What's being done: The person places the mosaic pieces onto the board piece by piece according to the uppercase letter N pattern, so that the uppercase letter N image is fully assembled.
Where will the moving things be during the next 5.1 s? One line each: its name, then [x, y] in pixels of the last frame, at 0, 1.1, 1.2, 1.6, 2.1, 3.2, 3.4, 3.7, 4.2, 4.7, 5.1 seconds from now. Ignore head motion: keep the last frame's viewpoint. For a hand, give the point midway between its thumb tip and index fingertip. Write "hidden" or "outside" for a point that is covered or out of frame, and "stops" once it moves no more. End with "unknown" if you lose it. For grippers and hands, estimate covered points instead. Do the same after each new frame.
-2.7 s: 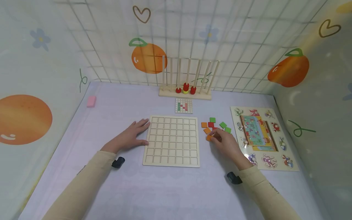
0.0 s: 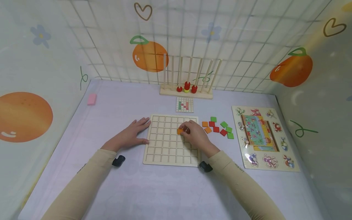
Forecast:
right hand: [179, 131] [180, 132] [181, 131] [188, 131] [200, 131] [207, 129] stops

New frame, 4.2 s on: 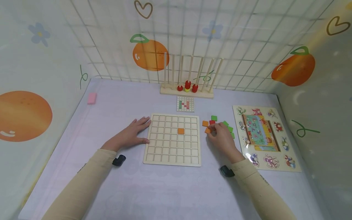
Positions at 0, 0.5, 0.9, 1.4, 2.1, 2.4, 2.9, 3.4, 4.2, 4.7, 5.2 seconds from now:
orange square tile: [208, 131] [207, 131] [207, 131] [207, 131] [201, 132] [193, 135] [183, 137] stops
right hand: [207, 131] [207, 131] [207, 131] [207, 130] [200, 132] [191, 134] [182, 136] [180, 137] [179, 137] [179, 137] [183, 137]

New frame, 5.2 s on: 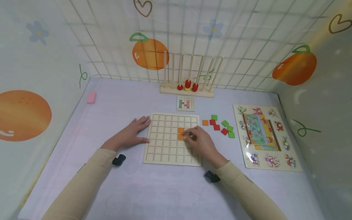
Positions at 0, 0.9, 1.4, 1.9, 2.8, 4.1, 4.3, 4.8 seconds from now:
orange square tile: [206, 122] [206, 122] [205, 123] [204, 123] [205, 126] [205, 128] [205, 128] [202, 132]
right hand: [183, 137] [201, 131] [205, 125] [203, 123] [204, 126] [204, 127] [204, 127] [200, 132]

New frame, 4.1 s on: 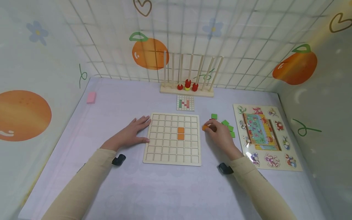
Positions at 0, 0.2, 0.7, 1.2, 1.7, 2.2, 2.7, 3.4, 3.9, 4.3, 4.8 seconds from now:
orange square tile: [205, 128] [205, 128] [202, 132] [188, 141] [180, 143] stops
right hand: [204, 127] [204, 127] [200, 132] [186, 141] [179, 143] [179, 144] [181, 143] [197, 137] [213, 131] [217, 128] [216, 128]

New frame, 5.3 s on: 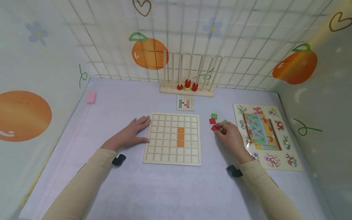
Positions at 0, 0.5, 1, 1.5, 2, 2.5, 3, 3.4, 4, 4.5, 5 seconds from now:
red square tile: [215, 128] [214, 129] [213, 130] [213, 130] [212, 131] [202, 138] [189, 147] [182, 150] stops
right hand: [214, 128] [214, 129] [213, 130] [212, 130] [211, 132] [201, 138] [187, 148] [181, 151] [180, 150] [179, 151] [183, 147]

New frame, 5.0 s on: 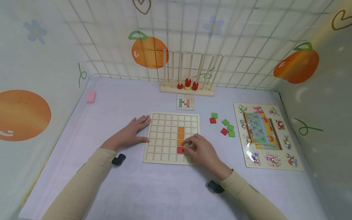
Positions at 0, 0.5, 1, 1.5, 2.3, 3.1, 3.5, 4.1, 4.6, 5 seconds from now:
red square tile: [224, 131] [224, 131] [224, 131] [224, 131] [219, 134] [218, 136] [217, 136] [216, 137] [213, 136] [204, 136]
right hand: [183, 147] [194, 141] [210, 135] [222, 131] [217, 134] [216, 135] [216, 135] [215, 136] [212, 135] [203, 136]

